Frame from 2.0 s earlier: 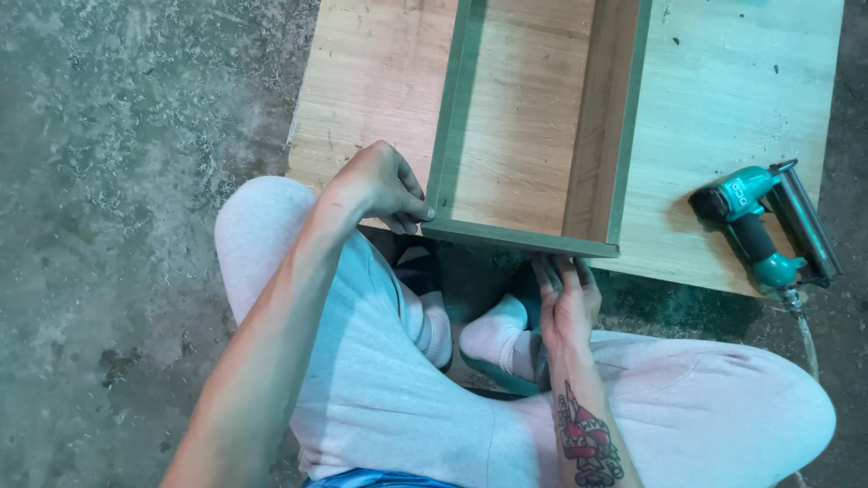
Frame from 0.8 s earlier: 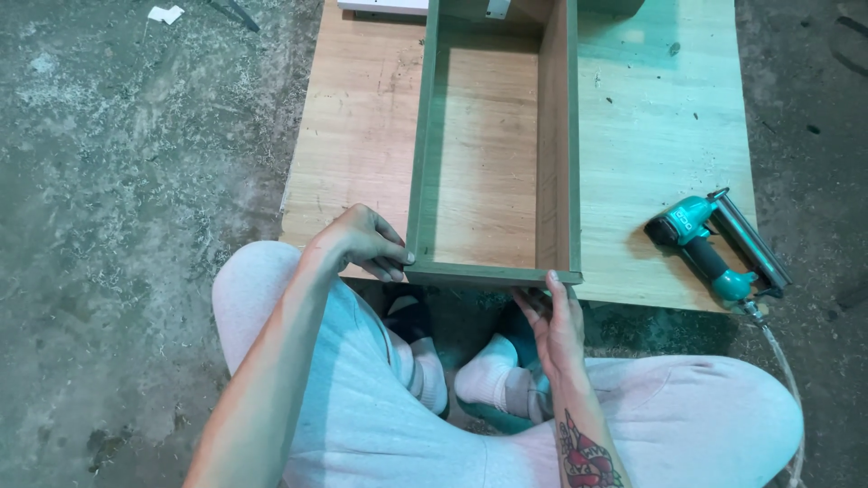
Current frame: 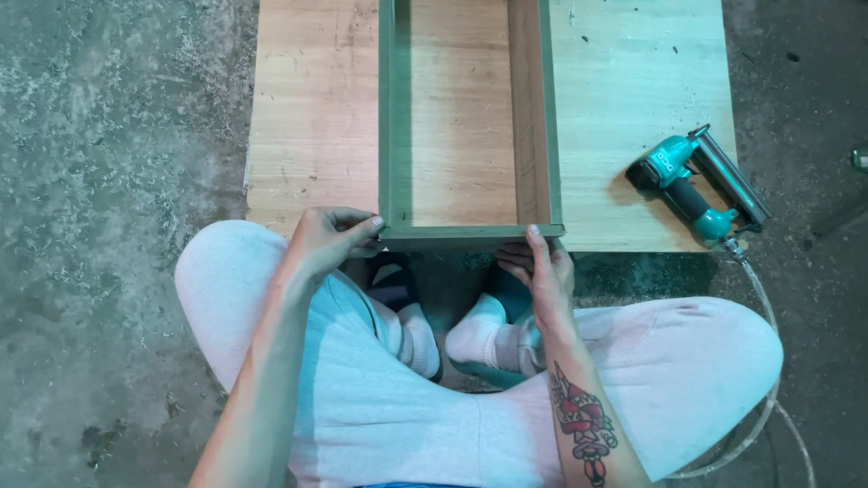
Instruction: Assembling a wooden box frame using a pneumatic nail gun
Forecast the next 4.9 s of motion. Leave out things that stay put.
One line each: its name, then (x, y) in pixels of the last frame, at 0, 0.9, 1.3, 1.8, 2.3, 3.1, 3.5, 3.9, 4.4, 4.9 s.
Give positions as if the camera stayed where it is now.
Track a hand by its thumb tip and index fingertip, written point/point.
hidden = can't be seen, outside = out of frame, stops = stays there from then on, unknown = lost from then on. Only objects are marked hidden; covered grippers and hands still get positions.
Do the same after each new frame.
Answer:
left hand: (376, 222)/(369, 219) (386, 250)/(378, 231) (390, 251)/(378, 229) (385, 260)/(388, 252) (383, 259)/(393, 256) (384, 274)/(389, 258) (385, 275)/(389, 260) (387, 272)/(390, 259) (386, 273)/(387, 256) (410, 257)/(376, 216)
right hand: (532, 229)/(528, 237) (532, 247)/(549, 231) (526, 249)/(541, 235) (511, 251)/(531, 244) (533, 251)/(529, 239) (510, 249)/(524, 245) stops

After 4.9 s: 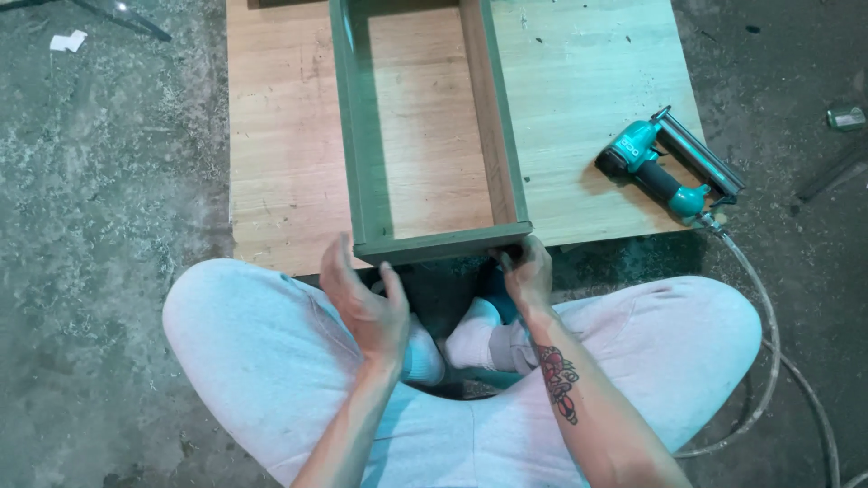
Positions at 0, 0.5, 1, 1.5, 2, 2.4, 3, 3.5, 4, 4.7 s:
short wooden end panel with white label: (442, 245) (424, 252) (419, 253) (424, 255) (424, 257) (439, 257) (434, 254) (420, 255) (421, 256) (414, 261)
left hand: (387, 270)/(348, 235) (513, 247)/(521, 205) (509, 245)/(509, 223) (509, 245)/(509, 226) (520, 158)/(457, 166) (512, 210)/(501, 215) (502, 260)/(518, 196) (504, 244)/(511, 218) (498, 252)/(511, 226) (496, 257)/(509, 225)
right hand: (497, 252)/(509, 247) (500, 251)/(504, 257) (499, 245)/(503, 256) (496, 248)/(502, 255) (492, 259)/(500, 249) (494, 257)/(502, 247) (489, 258)/(497, 248) (491, 271)/(510, 238) (507, 248)/(514, 232) (502, 262)/(516, 233)

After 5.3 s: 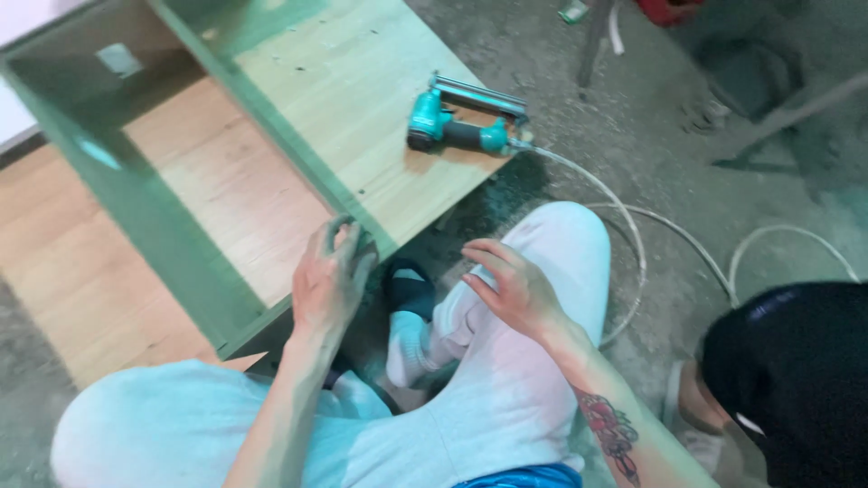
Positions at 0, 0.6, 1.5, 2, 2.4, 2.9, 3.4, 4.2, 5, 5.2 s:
short wooden end panel with white label: (287, 309) (318, 294) (318, 302) (312, 296) (316, 295) (317, 292) (321, 290) stops
left hand: (374, 262)/(358, 226) (336, 295)/(316, 266) (251, 363)/(240, 349) (246, 357)/(241, 348) (250, 357)/(242, 346) (274, 343)/(224, 342) (254, 340)/(227, 344) (239, 337)/(235, 345) stops
right hand: (469, 280)/(463, 255) (394, 265)/(386, 247) (384, 268)/(380, 247) (386, 262)/(379, 231) (391, 263)/(390, 230) (365, 255)/(404, 237) (357, 265)/(382, 237) (344, 273)/(379, 236) stops

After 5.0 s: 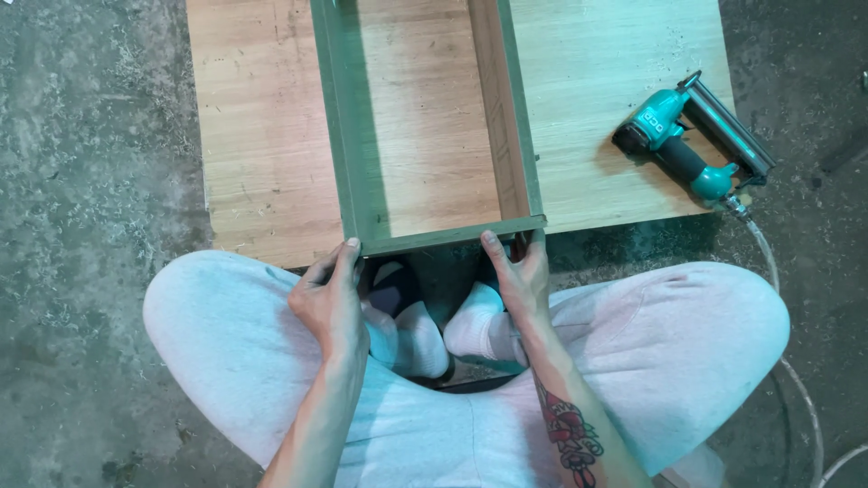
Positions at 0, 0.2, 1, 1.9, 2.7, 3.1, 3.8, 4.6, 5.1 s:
left hand: (356, 241)/(342, 245) (356, 242)/(344, 244) (553, 254)/(544, 216) (532, 243)/(539, 207) (392, 287)/(385, 270) (370, 271)/(349, 250) (360, 266)/(346, 249) (366, 255)/(356, 252) (359, 215)/(343, 233)

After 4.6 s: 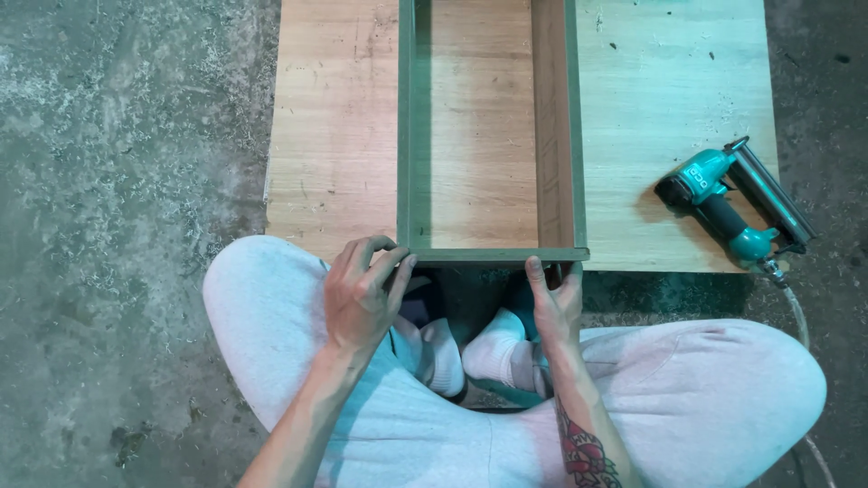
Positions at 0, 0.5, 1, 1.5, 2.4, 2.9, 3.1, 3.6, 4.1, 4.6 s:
short wooden end panel with white label: (492, 256) (487, 257) (485, 261) (483, 259) (436, 333) (432, 259) (438, 258) (485, 391) (473, 315) (478, 262)
left hand: (415, 256)/(406, 252) (415, 219)/(396, 233) (400, 157)/(390, 131) (432, 268)/(399, 246) (381, 322)/(386, 274) (429, 177)/(438, 184) (439, 178)/(447, 186) (373, 327)/(384, 243) (386, 327)/(382, 321) (409, 236)/(383, 235)
right hand: (523, 256)/(559, 248) (523, 260)/(557, 251) (520, 265)/(555, 247) (522, 267)/(552, 250) (554, 357)/(522, 312) (491, 309)/(489, 308) (493, 304)/(493, 309) (493, 321)/(473, 331) (623, 323)/(566, 292) (526, 248)/(562, 249)

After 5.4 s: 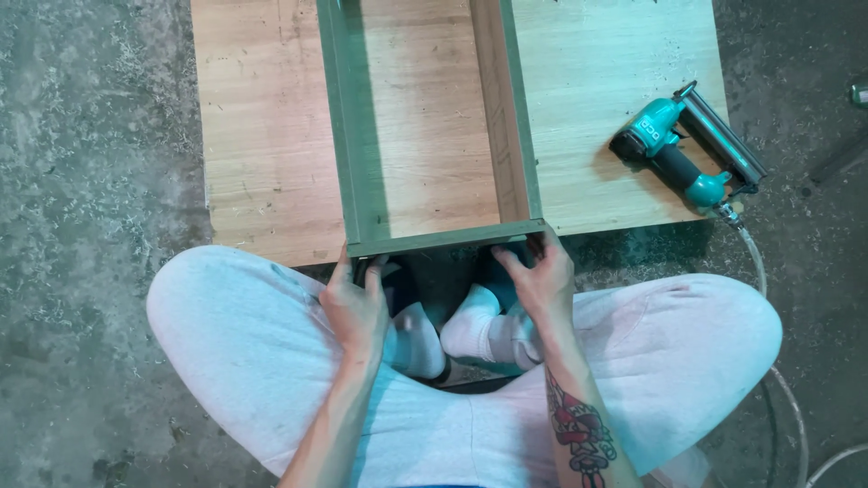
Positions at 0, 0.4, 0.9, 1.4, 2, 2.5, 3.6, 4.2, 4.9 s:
short wooden end panel with white label: (445, 239) (449, 249) (447, 243) (430, 251) (455, 234) (456, 231) (446, 238) (443, 239) (432, 242)
left hand: (382, 266)/(355, 238) (370, 283)/(357, 250) (365, 281)/(365, 254) (526, 267)/(529, 184) (513, 235)/(535, 186) (508, 237)/(531, 188) (504, 241)/(528, 190) (502, 242)/(526, 192) (510, 235)/(529, 188)
right hand: (487, 249)/(517, 225) (500, 251)/(518, 241) (501, 248)/(509, 241) (659, 187)/(676, 155) (542, 233)/(546, 212) (543, 226)/(541, 223) (539, 228)/(538, 228) (538, 228)/(537, 228) (634, 176)/(665, 150)

